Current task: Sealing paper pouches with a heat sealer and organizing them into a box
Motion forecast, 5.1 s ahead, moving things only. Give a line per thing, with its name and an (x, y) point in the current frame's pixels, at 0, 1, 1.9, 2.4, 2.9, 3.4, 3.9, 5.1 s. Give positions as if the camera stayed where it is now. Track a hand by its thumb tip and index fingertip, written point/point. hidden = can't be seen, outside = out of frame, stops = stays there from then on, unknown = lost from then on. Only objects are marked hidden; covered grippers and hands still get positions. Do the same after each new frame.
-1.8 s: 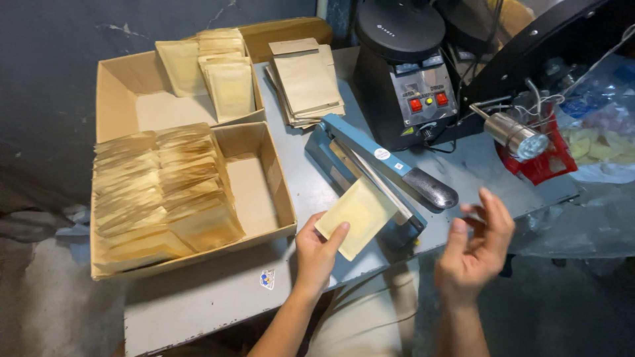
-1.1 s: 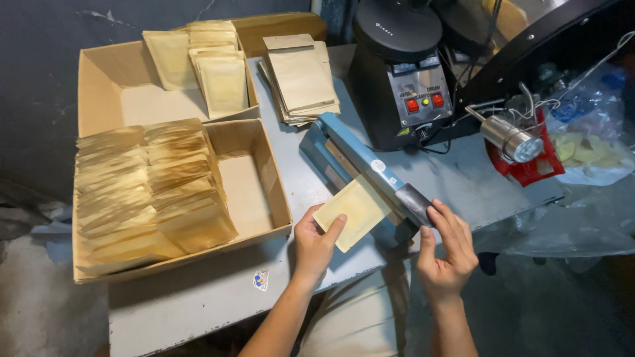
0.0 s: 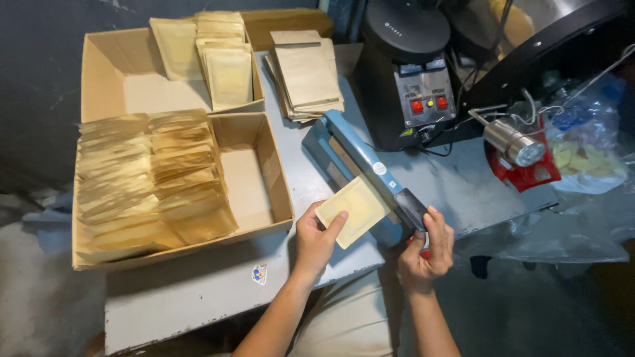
blue heat sealer arm with black handle: (380, 172) (393, 157) (393, 157) (387, 167) (383, 169) (381, 172) (383, 170) (395, 153)
tan paper pouch: (353, 211) (359, 234) (360, 209) (355, 206) (353, 208) (353, 209) (357, 213) (245, 332)
left hand: (347, 213)/(339, 203) (343, 240)/(342, 230) (337, 230)/(357, 220) (349, 219)/(358, 218) (340, 223)/(357, 221) (346, 231)/(357, 222) (343, 235)/(359, 224) (231, 310)/(248, 315)
right hand: (421, 225)/(425, 216) (401, 233)/(394, 238) (460, 227)/(463, 216) (437, 224)/(439, 211) (428, 225)/(429, 219) (424, 228)/(425, 221) (428, 231)/(433, 219) (257, 321)/(265, 327)

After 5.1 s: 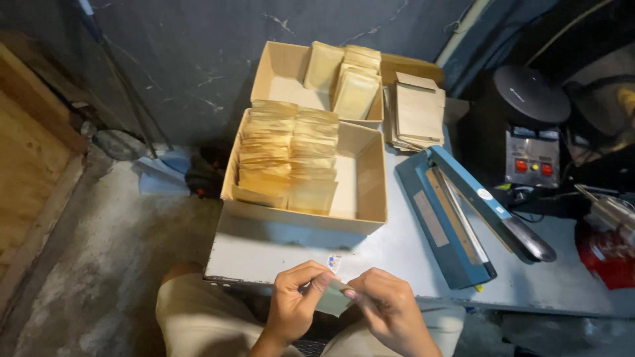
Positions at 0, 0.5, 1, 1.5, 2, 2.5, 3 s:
tan paper pouch: (334, 297) (337, 234) (307, 201) (317, 203) stops
tan paper pouch: (355, 96) (355, 96) (355, 96) (355, 96) (355, 99) (353, 78) (386, 160)
left hand: (330, 274)/(337, 285) (258, 241)/(266, 242) (279, 207)/(282, 208) (299, 210)/(298, 203) (308, 207)/(306, 200) (310, 207)/(308, 201) (324, 208)/(334, 197)
right hand: (349, 291)/(350, 301) (371, 228)/(362, 227) (326, 204)/(323, 200) (362, 103)/(368, 103) (371, 93)/(370, 85) (374, 71)/(384, 71) (423, 154)/(432, 160)

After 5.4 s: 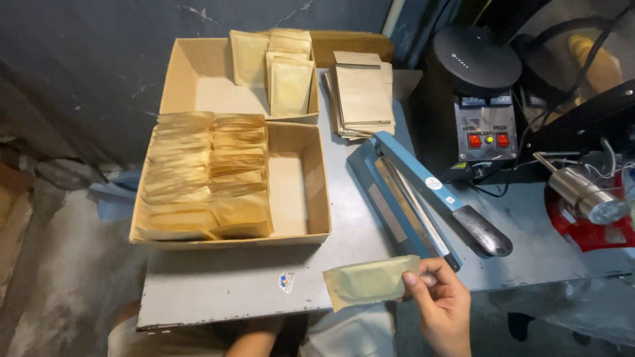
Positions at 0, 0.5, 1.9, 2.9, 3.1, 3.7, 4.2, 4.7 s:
tan paper pouch: (372, 281) (363, 287) (349, 298) (346, 293) (347, 291) (336, 313) (357, 331) (383, 318)
left hand: outside/(331, 353) (327, 342)/(332, 327) (322, 352)/(327, 336) (320, 355)/(329, 335) (314, 336)/(324, 314) (318, 309)/(322, 312) (340, 304)/(337, 316) (374, 290)/(358, 314)
right hand: (410, 273)/(414, 277) (400, 279)/(403, 281) (385, 289)/(386, 288) (381, 282)/(385, 287) (382, 282)/(385, 284) (342, 314)/(344, 306) (375, 307)/(379, 335) (394, 310)/(396, 318)

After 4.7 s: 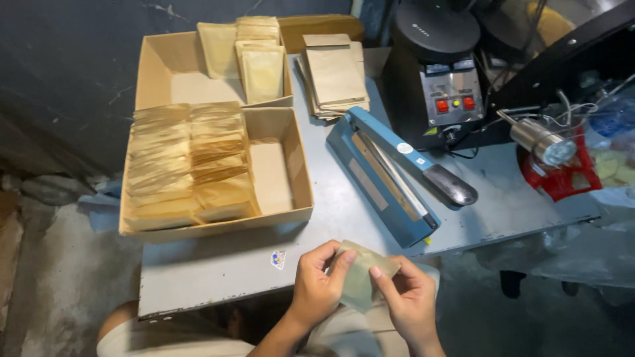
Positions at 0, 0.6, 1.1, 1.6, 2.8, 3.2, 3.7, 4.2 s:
blue heat sealer arm with black handle: (411, 155) (411, 155) (411, 155) (411, 155) (399, 162) stops
tan paper pouch: (363, 276) (391, 255) (378, 234) (376, 225) (377, 206) stops
left hand: (352, 251)/(340, 274) (381, 251)/(382, 246) (363, 230)/(362, 225) (361, 222)/(360, 216) (368, 194)/(367, 183) stops
right hand: (374, 269)/(378, 276) (426, 238)/(416, 252) (412, 291)/(410, 291) (581, 318)/outside (445, 202)/(438, 198) (442, 206)/(436, 202) (443, 208)/(436, 203) (444, 211)/(436, 205)

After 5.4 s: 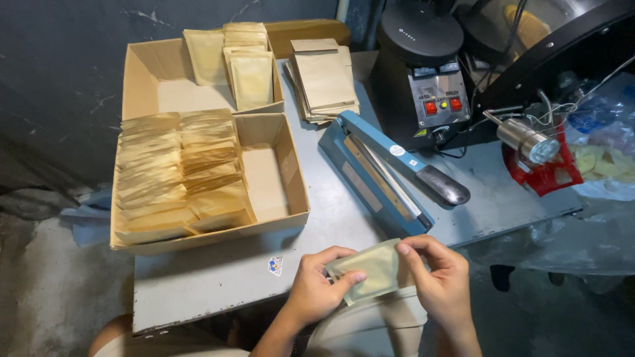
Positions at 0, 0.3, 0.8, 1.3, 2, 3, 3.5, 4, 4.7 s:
blue heat sealer arm with black handle: (403, 157) (403, 157) (403, 157) (403, 159) (397, 170) (394, 171) (403, 156) (415, 151) (415, 151)
tan paper pouch: (366, 271) (369, 265) (376, 217) (371, 206) (371, 206) (366, 209) (370, 232) (308, 285) (232, 283)
left hand: (363, 273)/(359, 263) (358, 275)/(352, 257) (344, 233)/(361, 227) (343, 220)/(363, 216) (336, 223)/(358, 218) (343, 222)/(360, 216) (332, 256)/(352, 247) outside/(268, 299) (187, 302)/(199, 291)
right hand: (402, 246)/(399, 251) (411, 246)/(406, 252) (457, 228)/(454, 226) (453, 213)/(465, 191) (439, 219)/(438, 209) (432, 224)/(431, 215) (443, 228)/(459, 204) (338, 260)/(330, 266) (257, 280)/(251, 280)

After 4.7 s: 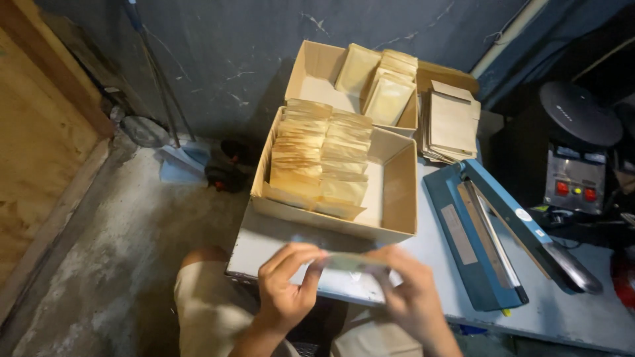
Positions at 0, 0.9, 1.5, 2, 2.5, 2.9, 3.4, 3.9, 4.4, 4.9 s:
tan paper pouch: (353, 263) (337, 210) (332, 205) (340, 208) stops
tan paper pouch: (389, 102) (389, 102) (389, 102) (389, 102) (389, 102) (383, 104) (384, 103) (412, 121) (415, 261) (432, 299)
left hand: (321, 260)/(326, 257) (320, 219)/(314, 205) (318, 220)/(315, 208) (326, 215)/(322, 206) (324, 214)/(325, 203) (323, 210)/(325, 202) (322, 212)/(324, 203) (317, 226)/(317, 219) (390, 250)/(387, 252) (409, 278)/(412, 286)
right hand: (371, 270)/(361, 268) (355, 209)/(347, 207) (345, 202)/(338, 201) (349, 177)/(358, 164) (393, 105)/(398, 84) (404, 106)/(402, 89) (402, 92)/(400, 91) (437, 130)/(446, 136) (431, 267)/(431, 264) (442, 304)/(448, 286)

